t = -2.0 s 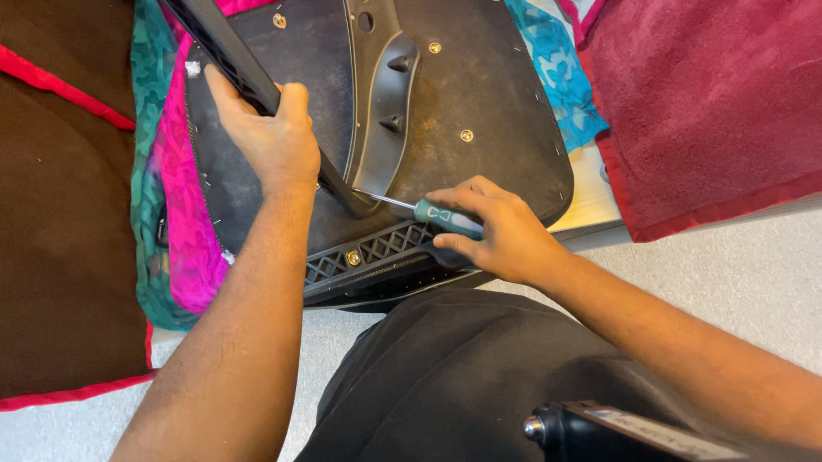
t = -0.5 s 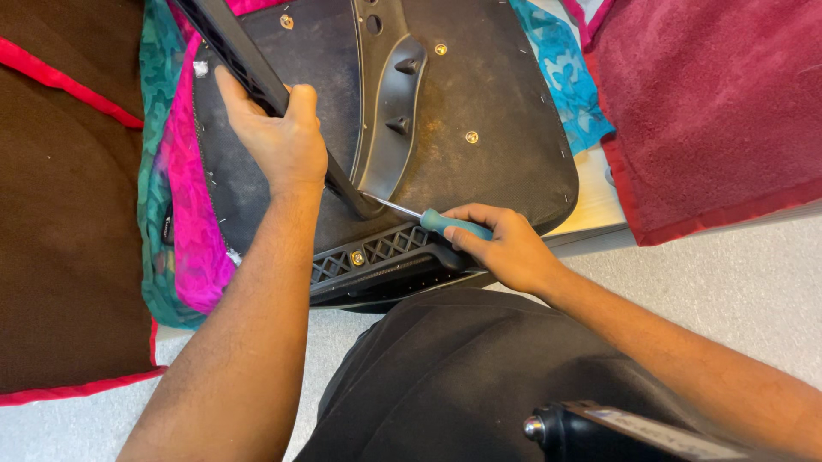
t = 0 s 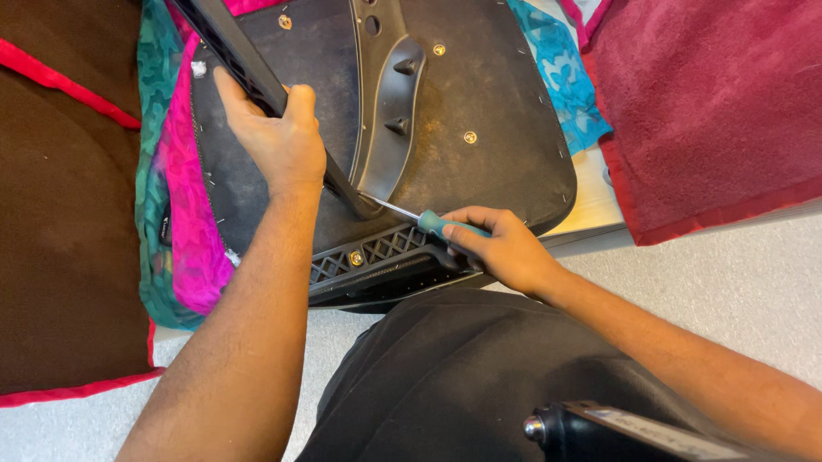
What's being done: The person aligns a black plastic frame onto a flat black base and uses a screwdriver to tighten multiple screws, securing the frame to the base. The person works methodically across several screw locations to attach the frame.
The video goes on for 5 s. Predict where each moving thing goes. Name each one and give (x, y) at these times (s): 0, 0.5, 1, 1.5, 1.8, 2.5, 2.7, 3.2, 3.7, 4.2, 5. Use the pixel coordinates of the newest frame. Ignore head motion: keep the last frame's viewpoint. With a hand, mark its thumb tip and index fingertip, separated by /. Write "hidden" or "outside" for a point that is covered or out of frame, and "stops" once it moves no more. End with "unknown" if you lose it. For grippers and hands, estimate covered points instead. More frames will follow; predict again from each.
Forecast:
teal-handled screwdriver: (430, 222) (426, 226) (445, 204) (485, 213) (511, 217) (510, 221) (516, 220) (549, 222) (549, 220) (493, 193) (439, 214)
black plastic armrest frame: (374, 54) (373, 56) (364, 55) (366, 73) (368, 74) (369, 71) (369, 71) (369, 71) (369, 71) (371, 75) (376, 87)
small metal screw: hidden hidden (368, 148) (419, 144) (452, 142) (448, 148) (458, 148) hidden hidden hidden hidden
left hand: (297, 88)/(266, 70) (299, 90)/(267, 74) (290, 90)/(249, 60) (274, 86)/(248, 79) (265, 110)/(255, 113) (412, 121)/(419, 100) (454, 145)/(464, 132) (476, 167)/(469, 160) (473, 156)/(473, 138) (297, 142)/(221, 146) (274, 115)/(241, 109)
right hand: (449, 233)/(438, 233) (447, 241)/(437, 225) (458, 237)/(459, 201) (493, 250)/(489, 224) (513, 253)/(513, 232) (513, 256)/(512, 235) (517, 256)/(516, 234) (545, 255)/(546, 236) (546, 253)/(547, 236) (514, 235)/(505, 192) (457, 246)/(456, 210)

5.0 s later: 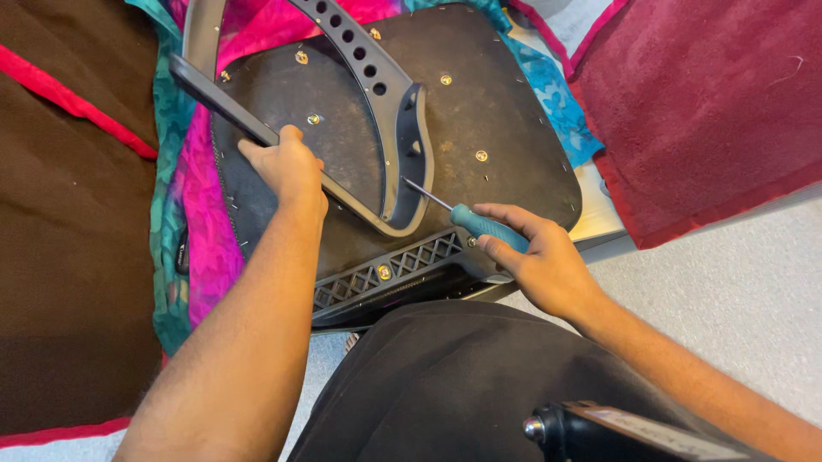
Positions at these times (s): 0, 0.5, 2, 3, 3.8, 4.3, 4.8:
teal-handled screwdriver: (461, 214) (460, 222) (451, 210) (459, 197) (454, 189) stops
black plastic armrest frame: (384, 105) (382, 110) (367, 121) (377, 116) (411, 99) stops
left hand: (294, 131)/(261, 128) (290, 131)/(251, 123) (249, 116)/(236, 112) (283, 131)/(241, 110) (341, 87)/(302, 35) (342, 89)/(304, 34) (339, 94)/(298, 34)
right hand: (481, 243)/(476, 210) (480, 246)/(472, 217) (476, 235)/(464, 207) (482, 210)/(469, 194) (477, 204)/(466, 187) (480, 199)/(464, 190) (476, 222)/(460, 188)

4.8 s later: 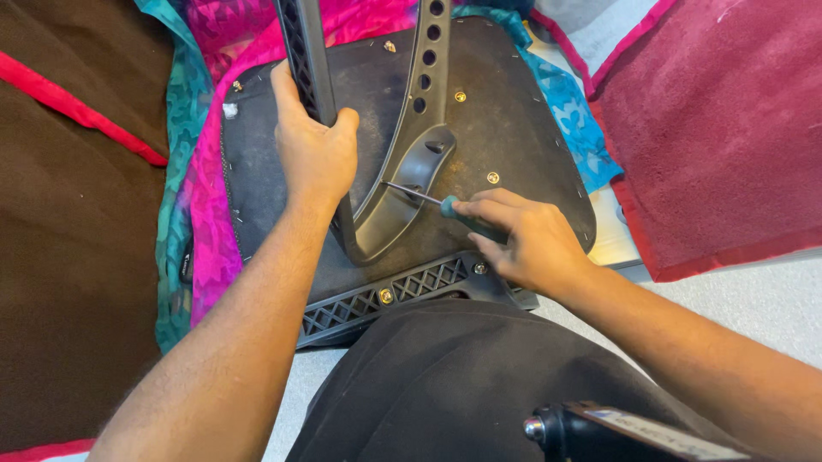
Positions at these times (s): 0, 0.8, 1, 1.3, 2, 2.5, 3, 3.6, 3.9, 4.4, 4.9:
left hand: (343, 112)/(305, 55) (344, 111)/(303, 55) (344, 111)/(300, 55) (346, 111)/(302, 53) (349, 111)/(308, 54) (344, 111)/(301, 54) (366, 182)/(333, 129) (375, 221)/(347, 154) (374, 213)/(348, 150) (371, 211)/(351, 167) (372, 211)/(351, 174)
right hand: (474, 242)/(459, 207) (474, 207)/(454, 211) (478, 229)/(460, 200) (471, 215)/(450, 218) (476, 226)/(467, 211) (472, 226)/(471, 199) (470, 217)/(466, 202) (483, 227)/(469, 206) (476, 243)/(472, 212) (479, 238)/(478, 205) (484, 243)/(473, 202)

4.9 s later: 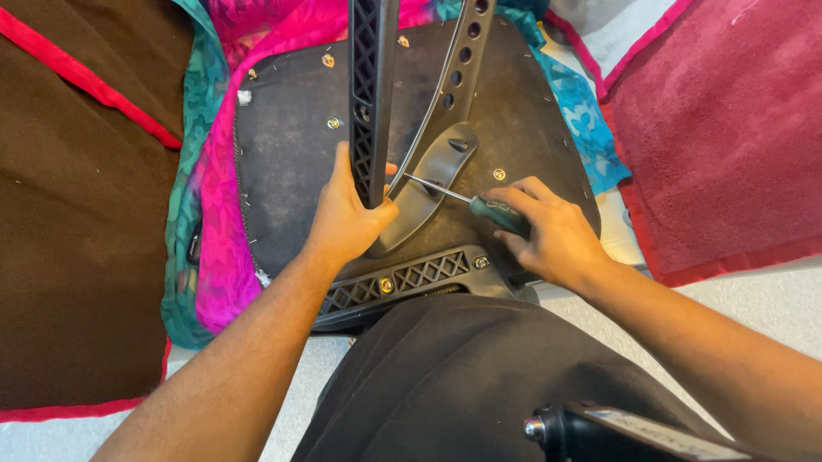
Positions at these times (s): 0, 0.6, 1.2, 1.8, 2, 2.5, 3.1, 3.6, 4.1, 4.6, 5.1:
teal-handled screwdriver: (478, 205) (476, 206) (481, 206) (431, 162) (422, 159) (414, 151) (418, 150) (413, 152) (414, 156) (529, 192) (569, 190)
right hand: (500, 240)/(491, 199) (499, 221)/(489, 189) (498, 241)/(497, 199) (418, 186)/(426, 182) (410, 180)/(421, 181) (406, 178)/(425, 161) (415, 178)/(426, 183) (411, 184)/(419, 164) (410, 183)/(419, 168) (523, 218)/(530, 206) (560, 213)/(568, 205)

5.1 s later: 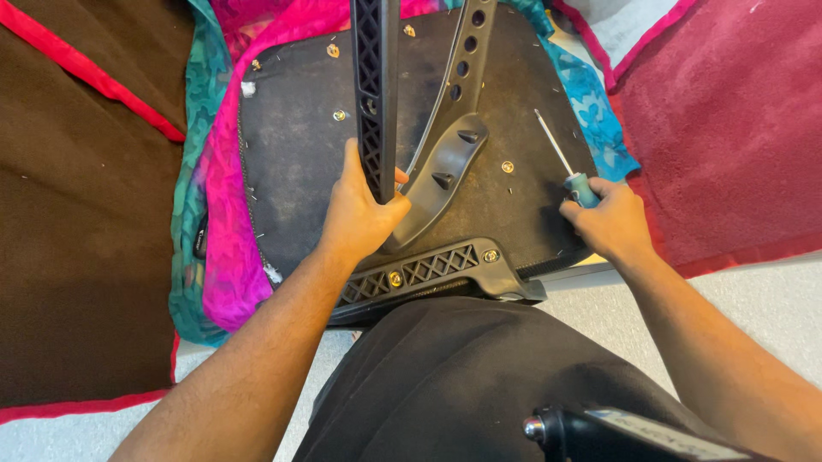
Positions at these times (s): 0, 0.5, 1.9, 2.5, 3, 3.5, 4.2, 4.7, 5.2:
teal-handled screwdriver: (575, 182) (536, 170) (408, 204) (408, 202) (416, 205) (441, 205) (452, 217) (450, 196) (446, 190)
black plastic armrest frame: (450, 109) (448, 107) (397, 177) (395, 183) (398, 184) (366, 151) (367, 157) (387, 151) (386, 149)
left hand: (403, 194)/(381, 160) (406, 193)/(381, 160) (281, 145)/(258, 120) (369, 184)/(365, 170) (402, 201)/(380, 186) (375, 166)/(347, 145) (374, 170)/(350, 150) (388, 172)/(367, 160) (388, 169)/(370, 148)
right hand: (566, 206)/(574, 197) (533, 195)/(539, 186) (395, 231)/(412, 214) (394, 230)/(417, 218) (402, 234)/(413, 213) (437, 228)/(435, 206) (460, 248)/(457, 202) (456, 218)/(451, 175) (459, 216)/(449, 177)

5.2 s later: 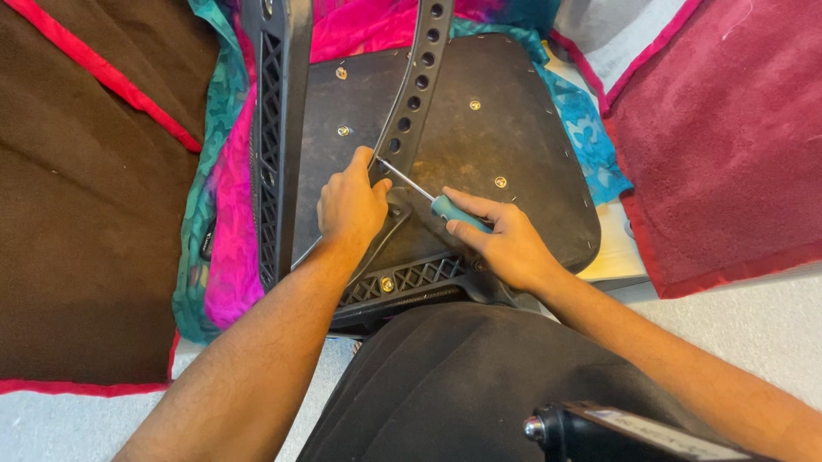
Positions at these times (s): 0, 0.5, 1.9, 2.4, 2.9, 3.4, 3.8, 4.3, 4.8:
right hand: (452, 229)/(444, 193) (462, 219)/(448, 195) (458, 220)/(452, 201) (484, 207)/(456, 206) (474, 226)/(454, 201) (460, 242)/(453, 197) (464, 235)/(465, 214) (476, 236)/(474, 206) (467, 244)/(473, 212)

